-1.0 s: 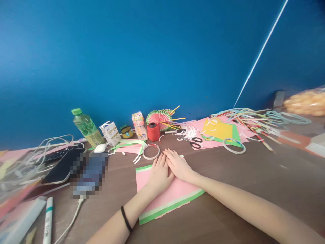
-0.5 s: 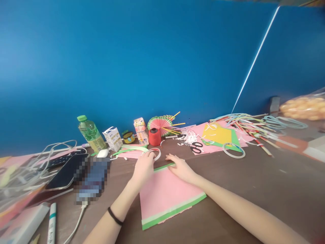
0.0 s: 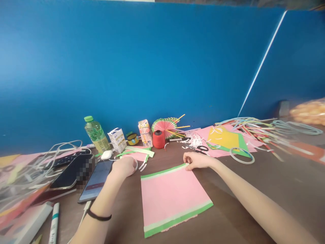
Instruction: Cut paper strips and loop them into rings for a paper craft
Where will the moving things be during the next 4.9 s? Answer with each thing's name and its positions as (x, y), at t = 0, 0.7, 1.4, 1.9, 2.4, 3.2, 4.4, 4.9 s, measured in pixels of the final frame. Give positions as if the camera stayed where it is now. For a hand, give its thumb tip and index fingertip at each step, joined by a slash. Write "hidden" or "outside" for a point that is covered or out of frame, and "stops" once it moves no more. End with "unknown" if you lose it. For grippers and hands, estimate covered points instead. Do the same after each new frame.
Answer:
pink paper sheet with green edges: (173, 197) (161, 207) (159, 214) (158, 208) (155, 202) (165, 163) (171, 175) (169, 147)
left hand: (135, 164)/(132, 169) (165, 168)/(165, 172) (165, 169)/(164, 173) (162, 162)/(161, 166) (156, 156)/(156, 160) (146, 144)/(147, 146) (153, 186)/(154, 185) (150, 150)/(146, 152)
right hand: (188, 170)/(187, 164) (172, 163)/(171, 164) (173, 167)/(171, 170) (172, 160)/(172, 162) (199, 141)/(196, 140) (183, 143)/(183, 143) (191, 176)/(193, 177) (188, 142)/(193, 144)

